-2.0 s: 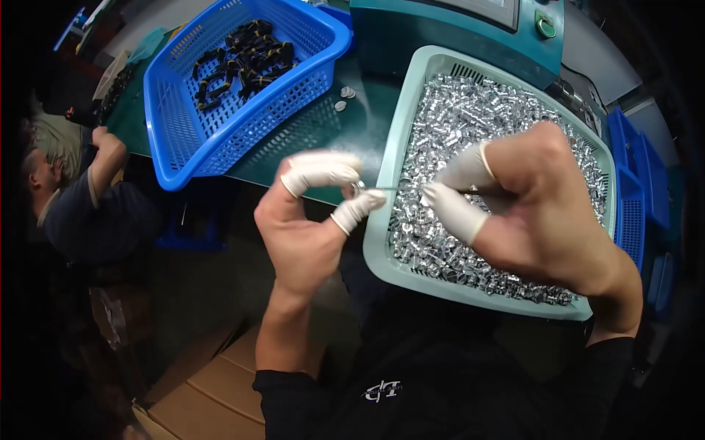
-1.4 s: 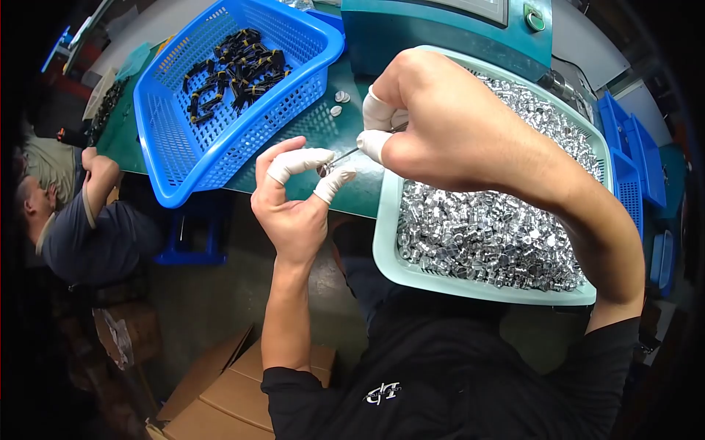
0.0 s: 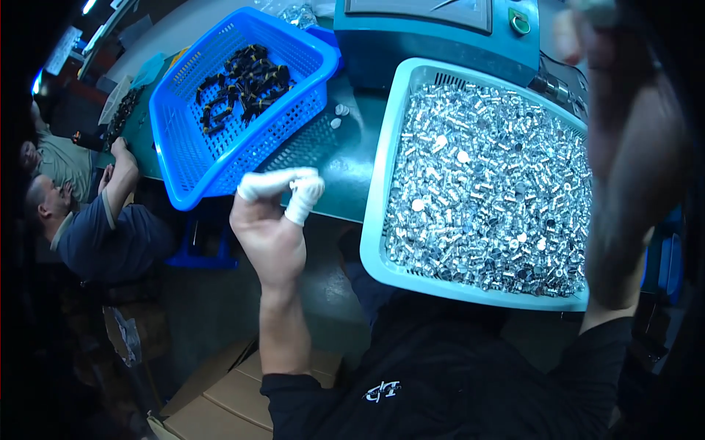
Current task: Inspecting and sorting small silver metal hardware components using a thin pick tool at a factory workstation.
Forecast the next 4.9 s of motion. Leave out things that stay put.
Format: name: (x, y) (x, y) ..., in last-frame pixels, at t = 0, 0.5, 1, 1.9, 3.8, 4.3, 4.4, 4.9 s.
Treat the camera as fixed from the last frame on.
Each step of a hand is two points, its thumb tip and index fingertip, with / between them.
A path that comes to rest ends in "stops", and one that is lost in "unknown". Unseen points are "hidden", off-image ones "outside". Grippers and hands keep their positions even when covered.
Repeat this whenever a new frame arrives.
small silver cylindrical metal part: (295, 185) (309, 217) (332, 223) (348, 216) (595, 145) (634, 131) (637, 135) (632, 139)
thin metal pick tool: (388, 150) (473, 260) (456, 286) (459, 291) (655, 240) (674, 253) (673, 257) (667, 262)
left hand: (318, 187)/(293, 181) (351, 233)/(289, 200) (367, 263)/(310, 206) (386, 247)/(335, 204) (586, 163)/(609, 130) (623, 156)/(647, 120) (625, 159)/(648, 123) (622, 158)/(643, 129)
right hand: (555, 122)/(535, 70) (550, 379)/(497, 264) (467, 303)/(478, 252) (461, 257)/(453, 231) (659, 279)/(643, 230) (658, 295)/(672, 234) (654, 303)/(671, 234) (647, 316)/(667, 233)

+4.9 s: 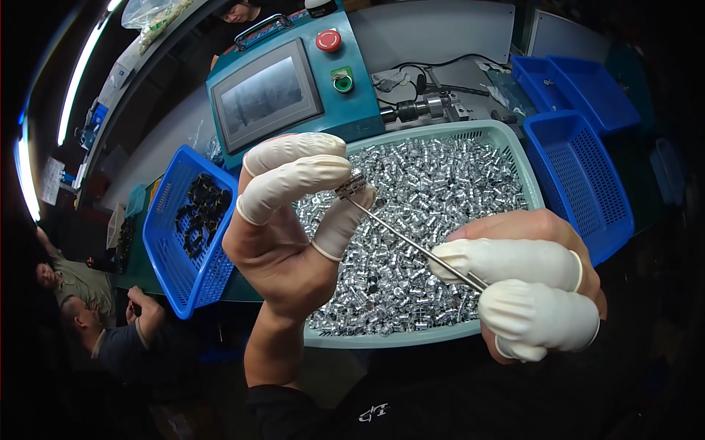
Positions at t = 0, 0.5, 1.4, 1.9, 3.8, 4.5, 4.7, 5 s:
small silver cylindrical metal part: (351, 185) (383, 198) (341, 195) (344, 207) (320, 202) (339, 203) (345, 205) (361, 214)
thin metal pick tool: (479, 288) (452, 264) (482, 246) (467, 268) (454, 236) (436, 240) (435, 248) (426, 249)
left hand: (374, 200)/(339, 172) (377, 201)/(366, 181) (369, 213)/(339, 175) (375, 220)/(335, 188) (351, 212)/(314, 189) (368, 218)/(331, 189) (373, 220)/(339, 189) (382, 221)/(354, 197)
right hand: (436, 368)/(464, 251) (425, 325)/(449, 248) (466, 296)/(457, 208) (462, 327)/(462, 267) (458, 273)/(429, 222) (416, 285)/(419, 239) (403, 273)/(405, 233) (427, 283)/(421, 237)

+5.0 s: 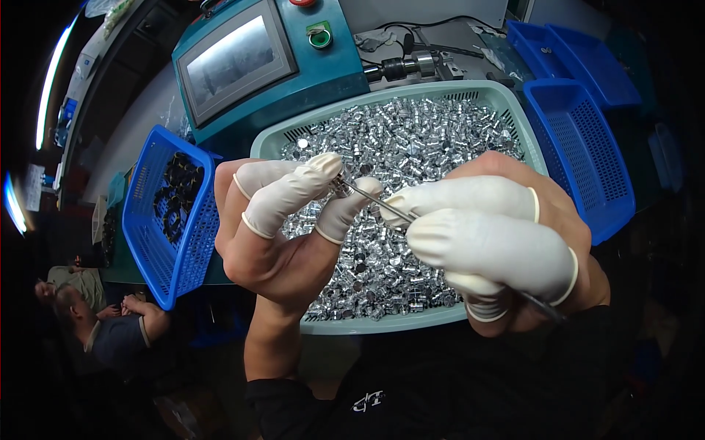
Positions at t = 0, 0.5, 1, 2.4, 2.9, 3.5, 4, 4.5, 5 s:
small silver cylindrical metal part: (340, 185) (303, 164) (312, 173) (252, 178) (278, 188) (293, 193) (294, 198) (286, 207) (257, 334)
thin metal pick tool: (430, 232) (457, 220) (438, 233) (506, 203) (449, 288) (431, 282) (402, 305) (465, 293) (452, 137)
left hand: (368, 193)/(331, 163) (339, 179)/(293, 150) (348, 188)/(303, 151) (213, 188)/(260, 149) (218, 201)/(281, 152) (238, 205)/(305, 161) (241, 202)/(309, 181) (240, 209)/(301, 190) (273, 342)/(244, 328)
right hand: (430, 277)/(422, 217) (578, 226)/(535, 134) (456, 270)/(470, 164) (577, 218)/(475, 160) (494, 415)/(468, 284) (437, 379)/(436, 260) (418, 399)/(414, 305) outside/(442, 289) (515, 143)/(455, 122)

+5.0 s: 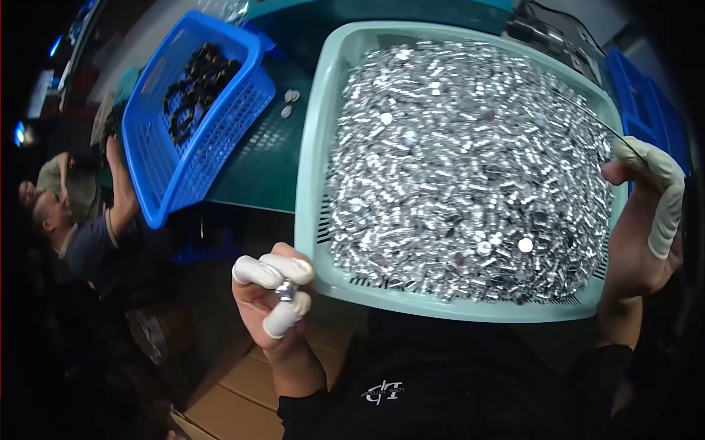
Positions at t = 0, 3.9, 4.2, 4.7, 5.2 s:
small silver cylindrical metal part: (286, 291) (346, 227) (363, 236) (369, 219) (382, 225)
thin metal pick tool: (633, 152) (639, 205) (631, 224) (619, 227) (605, 219)
left hand: (305, 304)/(270, 283) (348, 233)/(338, 225) (370, 238)/(364, 226) (369, 228)/(361, 210) (385, 235)/(369, 222)
right hand: (680, 202)/(642, 141) (664, 199)/(632, 190) (649, 220)/(615, 214) (630, 221)/(600, 216) (627, 215)/(595, 214)

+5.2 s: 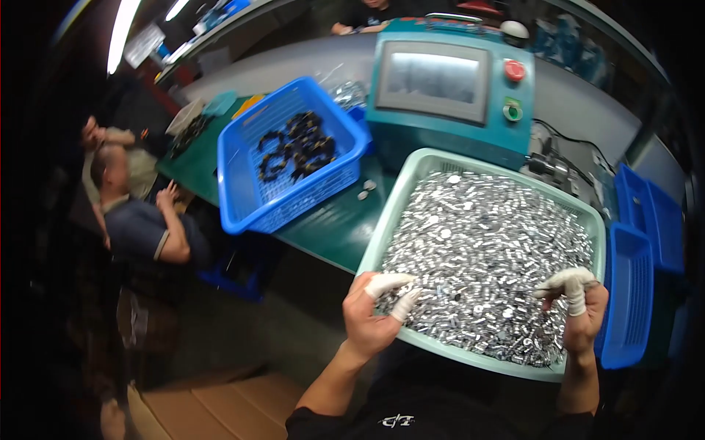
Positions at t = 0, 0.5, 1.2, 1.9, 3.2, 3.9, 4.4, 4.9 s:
small silver cylindrical metal part: (414, 286) (432, 288) (423, 298) (455, 302) (457, 301) (451, 293) stops
thin metal pick tool: (562, 288) (567, 266) (553, 267) (529, 279) (515, 300) (518, 293) (620, 257) (656, 289)
left hand: (413, 295)/(407, 281) (428, 294)/(422, 283) (421, 309)/(420, 290) (460, 314)/(455, 290) (457, 311)/(460, 289) (454, 305)/(456, 284) (450, 306)/(449, 281) (455, 308)/(456, 283)
right hand: (577, 282)/(556, 287) (581, 258)/(562, 260) (576, 257)/(542, 258) (551, 293)/(529, 285) (513, 314)/(504, 296) (520, 310)/(510, 295) (655, 261)/(628, 238) (669, 317)/(663, 291)

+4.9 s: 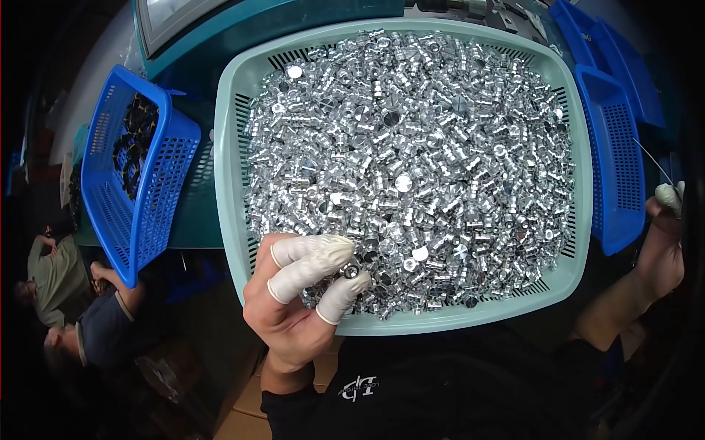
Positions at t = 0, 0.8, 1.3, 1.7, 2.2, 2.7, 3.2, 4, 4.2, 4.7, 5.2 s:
small silver cylindrical metal part: (350, 269) (241, 277) (191, 243) (175, 163) (101, 128) (30, 195) (54, 151) (172, 135) (486, 64) (601, 154) (600, 138)
thin metal pick tool: (669, 183) (617, 173) (618, 177) (607, 183) (607, 181) (606, 179) (608, 182) (606, 186) (613, 198) (637, 271) (611, 242)
left hand: (370, 276)/(349, 251) (287, 264)/(227, 262) (242, 240)/(178, 233) (203, 166)/(123, 141) unknown

